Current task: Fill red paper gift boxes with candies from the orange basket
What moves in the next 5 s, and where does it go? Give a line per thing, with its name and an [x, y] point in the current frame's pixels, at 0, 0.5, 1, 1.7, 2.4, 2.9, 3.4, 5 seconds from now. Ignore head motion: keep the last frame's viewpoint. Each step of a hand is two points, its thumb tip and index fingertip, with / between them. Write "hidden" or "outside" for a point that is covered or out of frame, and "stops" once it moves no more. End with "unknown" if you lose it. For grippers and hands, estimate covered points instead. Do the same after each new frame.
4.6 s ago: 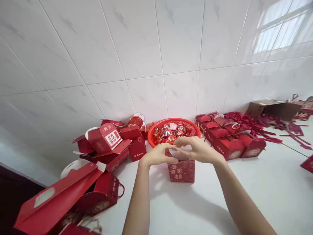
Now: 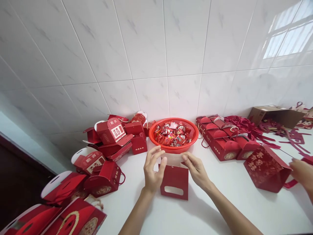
left hand: [164, 158]/[166, 153] [163, 163]/[165, 150] [152, 162]/[161, 149] [165, 145]/[165, 146] [164, 148]/[166, 150] [161, 147]/[163, 149] [161, 147]/[162, 150] [161, 147]/[162, 151]
right hand: [183, 156]/[178, 161] [182, 140]/[180, 144] [175, 138]/[177, 137] [164, 138]/[164, 139] [174, 138]/[176, 136] [163, 137]/[167, 135] [177, 143]/[178, 140] [175, 138]/[175, 135]

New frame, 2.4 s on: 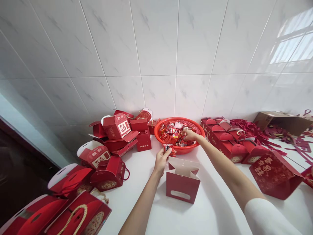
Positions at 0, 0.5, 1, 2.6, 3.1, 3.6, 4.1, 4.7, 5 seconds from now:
few small wrapped candies: hidden hidden hidden hidden hidden hidden hidden [172, 140] [178, 135]
right hand: [179, 137]/[181, 135] [170, 136]/[174, 134] [182, 142]/[183, 139] [181, 137]/[181, 135] [180, 147]/[178, 144] [184, 143]/[182, 139] [183, 141]/[182, 138] [173, 146]/[168, 145] [178, 138]/[173, 134]

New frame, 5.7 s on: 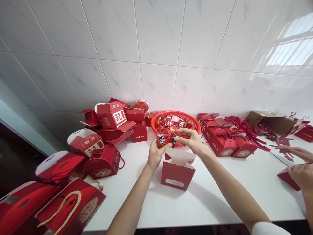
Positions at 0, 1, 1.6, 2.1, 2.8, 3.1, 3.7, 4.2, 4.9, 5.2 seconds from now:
red gift box with window: [178, 172] [178, 172] [180, 173] [180, 172] [183, 174] [182, 173] [183, 171] [184, 166] stops
red candy packet with black character: [163, 139] [160, 141] [167, 143] [166, 141] [178, 143] [191, 148] hidden hidden hidden hidden
few small wrapped candies: [174, 136] [185, 158] hidden hidden hidden hidden hidden hidden hidden hidden
left hand: [173, 144]/[167, 134] [161, 140]/[161, 138] [171, 143]/[170, 140] [170, 141]/[169, 137] [175, 150]/[170, 139] [177, 146]/[172, 147] [177, 145]/[174, 146] [179, 150]/[176, 139] [178, 149]/[179, 147] [178, 147]/[179, 147]
right hand: [173, 139]/[174, 136] [183, 153]/[185, 151] [181, 159]/[178, 154] [184, 154]/[176, 149] [182, 140]/[180, 139] [194, 146]/[193, 142] [194, 156]/[191, 146] [191, 153]/[193, 141] [194, 149]/[189, 148] [192, 152]/[189, 146]

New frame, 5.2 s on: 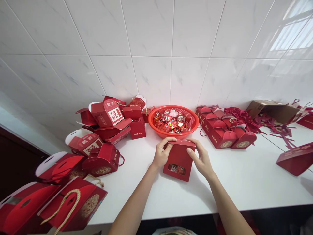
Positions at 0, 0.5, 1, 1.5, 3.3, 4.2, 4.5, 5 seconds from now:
red gift box with window: [179, 161] [180, 161] [184, 166] [265, 154] [263, 151] stops
red gift box with rope handle: [74, 204] [74, 204] [74, 204] [74, 204] [119, 181] [176, 156] [178, 156] [175, 161]
left hand: [174, 142]/[176, 141] [174, 143]/[176, 147] [178, 146]/[181, 148] [180, 147]/[182, 150] [118, 183]/[121, 178] [172, 156]/[172, 153] [179, 157]/[175, 140] [160, 152]/[168, 146]
right hand: [188, 146]/[186, 140] [190, 147]/[186, 141] [195, 147]/[192, 149] [286, 147]/[286, 150] [193, 152]/[191, 154] [176, 156]/[178, 140] [185, 153]/[182, 142] [190, 158]/[180, 147]

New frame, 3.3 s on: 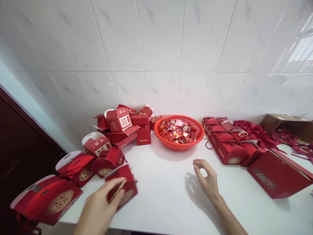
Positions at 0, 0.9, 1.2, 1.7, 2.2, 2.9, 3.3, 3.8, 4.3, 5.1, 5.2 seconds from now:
red gift box with rope handle: [121, 185] [177, 166] [178, 166] [174, 171] [174, 178] [174, 164] stops
left hand: [120, 186]/[123, 182] [174, 166]/[174, 163] [181, 168]/[177, 150] [162, 161]/[170, 155] [171, 191]/[173, 160] [160, 141]/[161, 139] [162, 145]/[163, 147] [161, 146]/[163, 147] [162, 146]/[164, 148] [163, 148]/[166, 149] [163, 148]/[166, 149]
right hand: [195, 164]/[193, 166] [177, 166]/[180, 150] [187, 164]/[184, 152] [192, 171]/[182, 158] [189, 171]/[180, 158] [186, 135]/[183, 135] [177, 143]/[172, 139] [172, 131]/[172, 132] [179, 127]/[182, 129] [180, 133]/[181, 133] [180, 131]/[182, 131]

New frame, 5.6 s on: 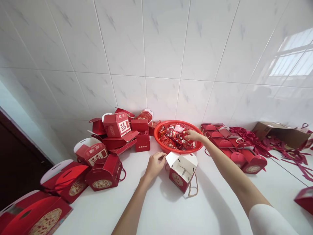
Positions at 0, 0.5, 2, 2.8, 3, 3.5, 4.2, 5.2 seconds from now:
handful of red wrapped candies: hidden [185, 143] [170, 153] [176, 156] [177, 155] [176, 157] stops
left hand: [165, 157]/[169, 158] [166, 159]/[170, 161] [166, 153]/[166, 157] [172, 157]/[172, 160] [172, 156]/[173, 157] [172, 156]/[174, 156] stops
right hand: [183, 137]/[184, 138] [182, 146]/[184, 144] [168, 144]/[172, 149] [174, 161]/[176, 157] [175, 160]/[178, 158] [174, 158]/[175, 156] stops

